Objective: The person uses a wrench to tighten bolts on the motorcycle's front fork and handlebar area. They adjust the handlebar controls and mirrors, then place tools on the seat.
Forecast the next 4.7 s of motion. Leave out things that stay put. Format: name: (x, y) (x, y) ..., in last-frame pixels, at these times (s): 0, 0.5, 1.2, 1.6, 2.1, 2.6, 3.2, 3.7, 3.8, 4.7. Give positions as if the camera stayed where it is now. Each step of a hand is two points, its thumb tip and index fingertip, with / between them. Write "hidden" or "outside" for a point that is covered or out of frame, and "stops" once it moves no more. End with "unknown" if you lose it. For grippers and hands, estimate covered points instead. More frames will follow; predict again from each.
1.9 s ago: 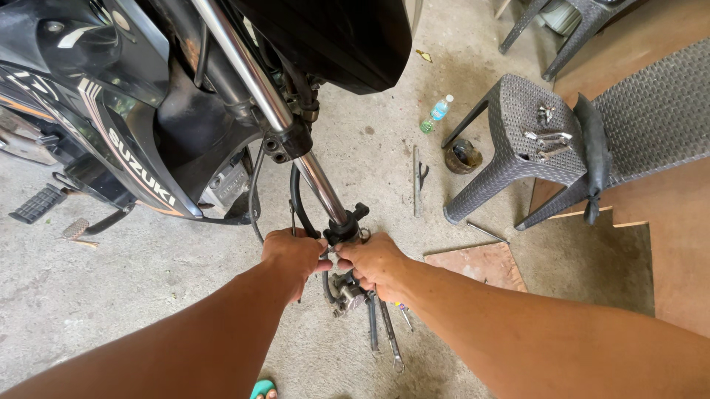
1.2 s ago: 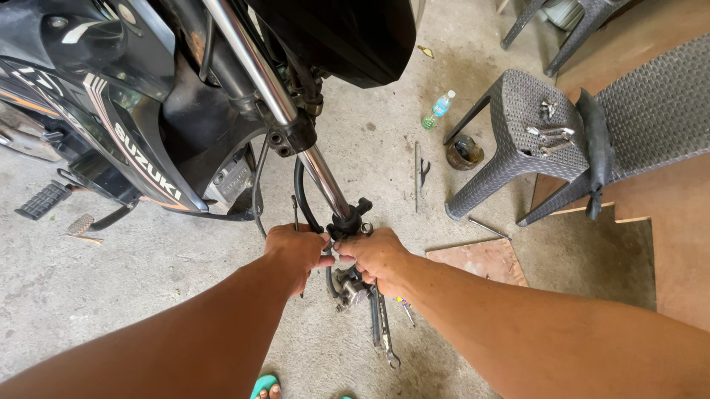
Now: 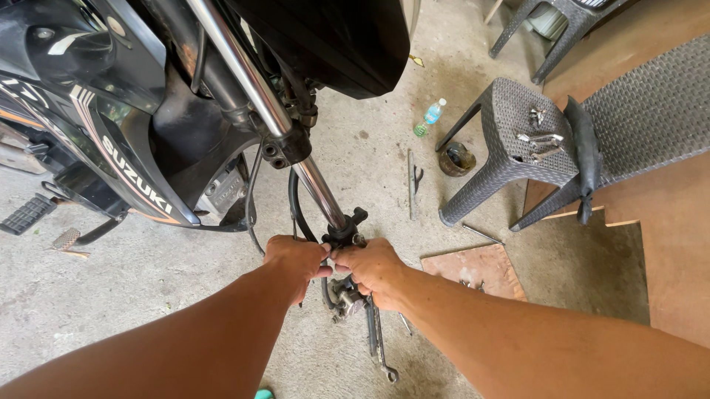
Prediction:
long offset ring wrench: (376, 310) (369, 315) (368, 313) (369, 314) (366, 309) (364, 311) (369, 312) (374, 315) (374, 314) (364, 318)
slim combination wrench: (294, 231) (296, 234) (297, 236) (298, 237) (298, 236) (297, 235) (297, 236) (296, 235) (295, 234) (293, 300)
right hand: (337, 251)/(335, 264) (342, 249)/(338, 263) (343, 252)/(338, 259) (340, 257)/(338, 261) (340, 253)/(342, 257) (342, 252)/(339, 259) (342, 262)/(347, 259) stops

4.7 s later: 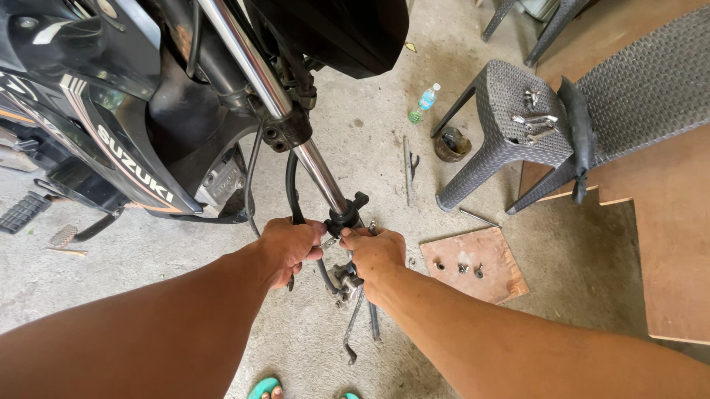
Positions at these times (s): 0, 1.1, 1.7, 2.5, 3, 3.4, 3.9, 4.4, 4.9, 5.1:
long offset ring wrench: (362, 297) (353, 295) (353, 299) (348, 299) (352, 303) (354, 303) (349, 307) stops
right hand: (342, 230)/(346, 239) (342, 235)/(345, 242) (336, 240)/(342, 244) (341, 239)/(340, 241) (341, 236)/(338, 245) stops

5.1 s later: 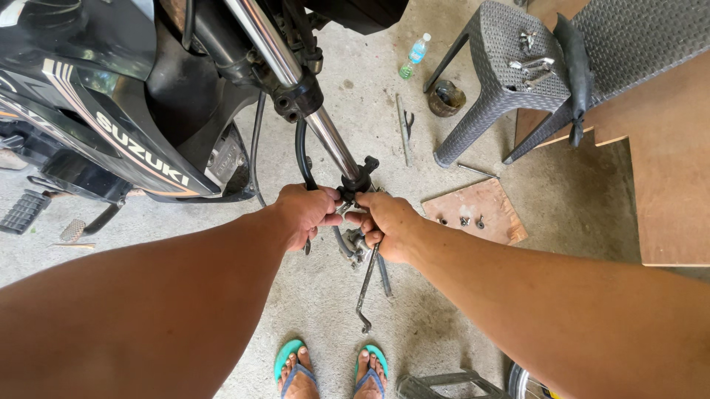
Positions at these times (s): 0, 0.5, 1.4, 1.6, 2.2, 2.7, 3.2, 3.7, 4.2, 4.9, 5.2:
long offset ring wrench: (371, 265) (369, 264) (372, 262) (373, 263) (374, 263) (374, 264) (372, 265) (446, 273) (531, 254) outside hidden
slim combination wrench: (307, 245) (309, 243) (306, 242) (307, 243) (306, 242) (307, 243) (300, 243) (268, 226) (226, 157) hidden hidden
small silver bolt: (344, 207) (345, 203) (348, 204) (347, 205) (347, 205) (347, 204) (345, 206) (428, 210) hidden hidden hidden
left hand: (329, 210)/(340, 200) (330, 207)/(341, 198) (331, 207)/(340, 199) (331, 207)/(341, 199) (334, 206)/(341, 199) (334, 204)/(339, 197) (326, 209)/(330, 206) (286, 237)/(299, 227) (288, 184)/(294, 175) unknown
right hand: (362, 200)/(354, 208) (361, 198)/(352, 209) (360, 198)/(355, 210) (357, 200)/(353, 208) (360, 199)/(356, 211) (358, 200)/(352, 210) (356, 200)/(351, 211) (434, 191)/(422, 209) (531, 139)/(495, 160) unknown

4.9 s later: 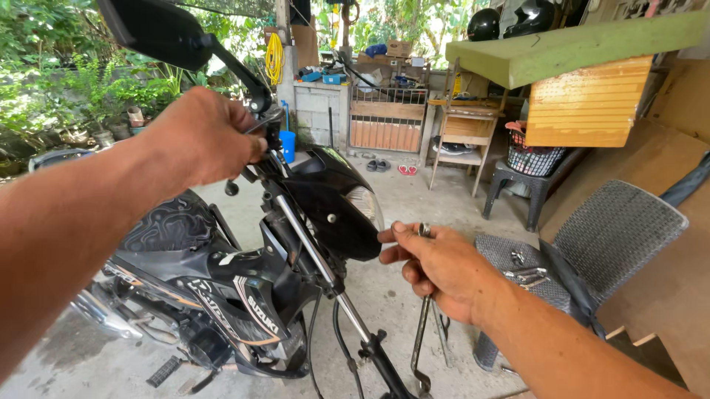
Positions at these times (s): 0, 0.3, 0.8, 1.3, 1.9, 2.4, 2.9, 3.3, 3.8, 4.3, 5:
long offset ring wrench: (425, 310) (374, 249) (327, 181) (311, 167) stops
slim combination wrench: (257, 125) (256, 109) (265, 110) (267, 115) (261, 112) stops
motorcycle handlebar with mirror and red-tipped grip: (261, 155) (257, 150) (277, 154) (276, 161) (263, 160) stops
left hand: (264, 150)/(255, 148) (242, 127)/(247, 121) (262, 124)/(266, 120) (270, 129)/(268, 128) stops
right hand: (398, 228)/(384, 242) (355, 173)/(345, 187) (310, 116)/(307, 124) (278, 119)/(286, 114) (273, 114)/(279, 119) stops

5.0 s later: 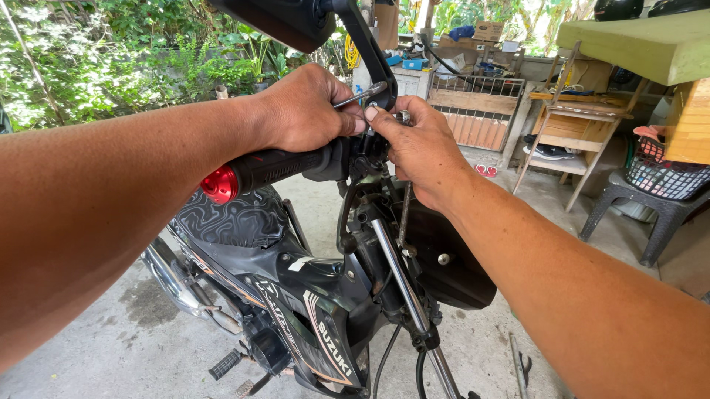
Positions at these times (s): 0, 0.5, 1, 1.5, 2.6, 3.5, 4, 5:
long offset ring wrench: (407, 191) (410, 192) (419, 208) (416, 212) (401, 213) (430, 197) (410, 201) (447, 150)
slim combination wrench: (352, 100) (348, 101) (344, 98) (343, 96) hidden hidden hidden (457, 167)
left hand: (362, 128)/(356, 127) (350, 125)/(343, 126) (348, 120)/(326, 115) (350, 119)/(325, 120) (365, 144)/(362, 131) (376, 102)/(370, 107) (378, 106)/(370, 116) (375, 113)/(380, 108)
right hand: (371, 111)/(377, 118) (369, 116)/(377, 119) (371, 144)/(379, 124) (368, 143)/(380, 123) (385, 114)/(390, 129) (381, 130)/(394, 136) (354, 134)/(367, 140) (393, 94)/(404, 84)

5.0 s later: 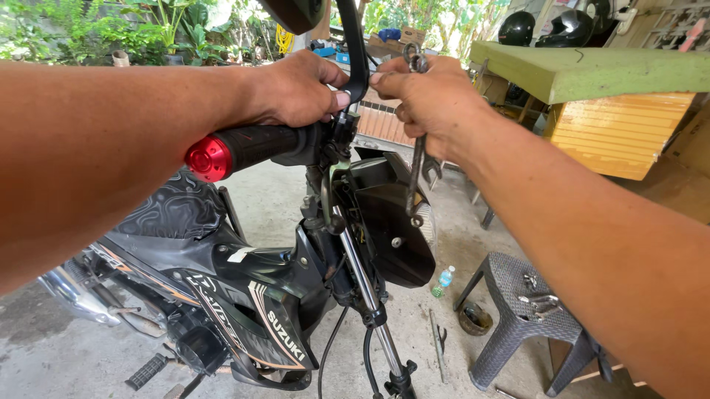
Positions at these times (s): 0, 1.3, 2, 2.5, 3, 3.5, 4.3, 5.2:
long offset ring wrench: (419, 142) (402, 150) (383, 239) (350, 306) (296, 328) (262, 354) (240, 305) (226, 295)
slim combination wrench: (427, 158) (413, 162) (390, 255) (356, 324) (301, 340) (267, 371) (246, 316) (231, 307)
motorcycle handlebar with mirror and red-tipped grip: (319, 142) (328, 145) (331, 164) (326, 168) (293, 181) (250, 183) (234, 179) (223, 176)
left hand: (349, 99)/(353, 96) (354, 106)/(355, 103) (362, 115)/(368, 105) (356, 118)/(364, 109) (315, 131)/(336, 121) (246, 150)/(261, 142) (204, 154)/(225, 143) (177, 155)/(201, 143)
right hand: (375, 83)/(384, 74) (344, 89)/(353, 90) (365, 156)/(365, 172) (331, 234)/(330, 247) (282, 238)/(281, 259) (240, 267)/(240, 288) (230, 219)/(233, 246) (216, 210)/(216, 236)

